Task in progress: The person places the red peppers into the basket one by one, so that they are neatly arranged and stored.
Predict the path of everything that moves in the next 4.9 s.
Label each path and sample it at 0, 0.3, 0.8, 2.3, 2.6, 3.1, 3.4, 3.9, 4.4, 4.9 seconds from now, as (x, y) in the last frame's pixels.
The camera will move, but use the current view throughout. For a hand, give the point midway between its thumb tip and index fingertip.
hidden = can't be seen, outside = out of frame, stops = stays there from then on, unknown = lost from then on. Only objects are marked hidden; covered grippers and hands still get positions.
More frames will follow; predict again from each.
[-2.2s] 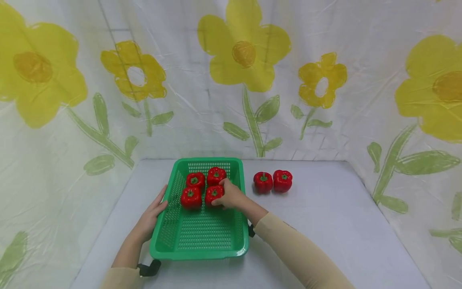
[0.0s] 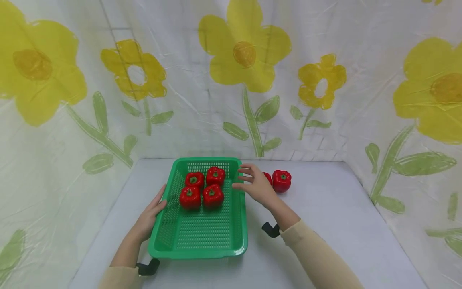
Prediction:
red bell pepper: (282, 181) (282, 181) (282, 181) (282, 181) (282, 181) (281, 181) (283, 179) (284, 174) (284, 169) (276, 170)
right hand: (233, 175) (245, 167) (259, 162) (282, 171) (281, 173) (280, 176) (282, 176) (285, 170) (284, 165) (275, 166)

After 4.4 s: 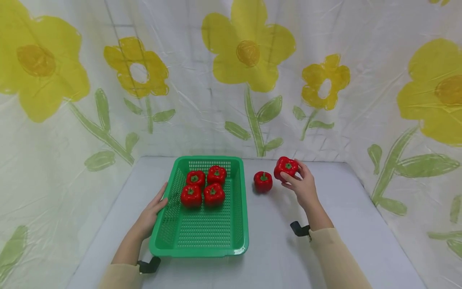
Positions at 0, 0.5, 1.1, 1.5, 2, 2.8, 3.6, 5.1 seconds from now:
red bell pepper: (286, 169) (279, 170) (263, 176) (253, 181) (238, 190) (219, 203) (200, 214) (190, 221)
right hand: (286, 165) (277, 166) (262, 173) (251, 179) (235, 189) (216, 200) (196, 209) (187, 218)

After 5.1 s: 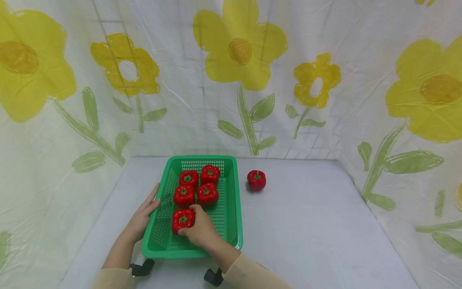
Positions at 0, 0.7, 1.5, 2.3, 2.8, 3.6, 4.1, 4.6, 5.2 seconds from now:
right hand: (180, 219) (180, 217) (190, 210) (219, 193) (255, 175) (261, 176) (257, 177) stops

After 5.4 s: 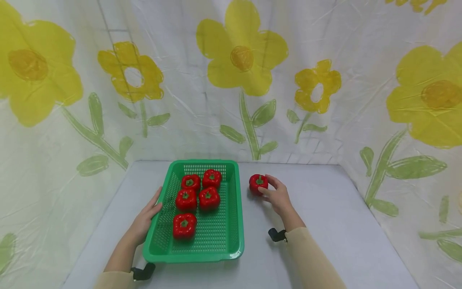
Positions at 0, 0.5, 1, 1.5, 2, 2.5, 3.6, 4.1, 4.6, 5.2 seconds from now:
red bell pepper: (258, 185) (257, 178) (250, 176) (240, 183) (231, 190) (217, 201) (209, 219) stops
right hand: (259, 182) (257, 175) (250, 174) (240, 180) (230, 186) (217, 198) (207, 219) stops

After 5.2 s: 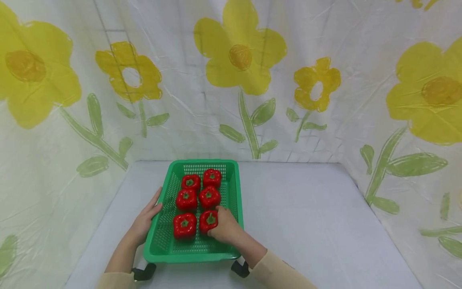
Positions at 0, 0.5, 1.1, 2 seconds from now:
left hand: (158, 195) (158, 195) (154, 194) (127, 201)
right hand: (208, 221) (210, 218) (239, 202) (312, 201)

